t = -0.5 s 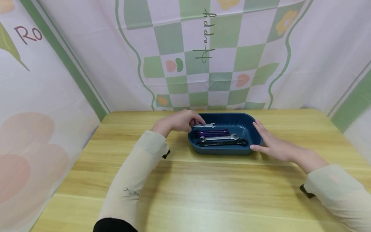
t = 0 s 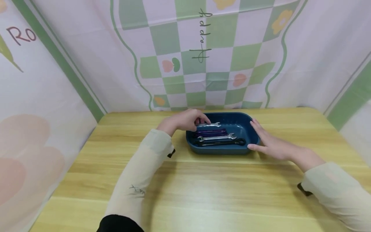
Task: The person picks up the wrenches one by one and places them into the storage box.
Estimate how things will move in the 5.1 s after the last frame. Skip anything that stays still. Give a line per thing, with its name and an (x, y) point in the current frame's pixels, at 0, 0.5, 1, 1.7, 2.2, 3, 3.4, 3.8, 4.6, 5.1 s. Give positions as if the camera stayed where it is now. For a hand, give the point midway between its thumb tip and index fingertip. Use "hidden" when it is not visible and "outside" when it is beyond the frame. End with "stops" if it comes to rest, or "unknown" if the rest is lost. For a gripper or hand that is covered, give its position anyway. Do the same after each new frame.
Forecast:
small silver wrench: (208, 125) (213, 122) (219, 123) (221, 126) (220, 127) (219, 127) (216, 128) (214, 129) stops
left hand: (210, 126) (215, 123) (220, 125) (223, 127) (224, 129) (223, 128) (222, 128) (221, 129) stops

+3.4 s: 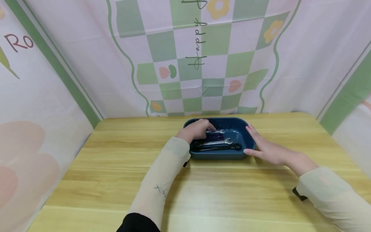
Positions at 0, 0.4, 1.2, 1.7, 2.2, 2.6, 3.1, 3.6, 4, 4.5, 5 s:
left hand: (218, 133) (217, 133) (216, 134) (215, 133) (215, 133) (215, 133) (216, 133) (216, 133) (216, 133) (213, 127) (201, 121)

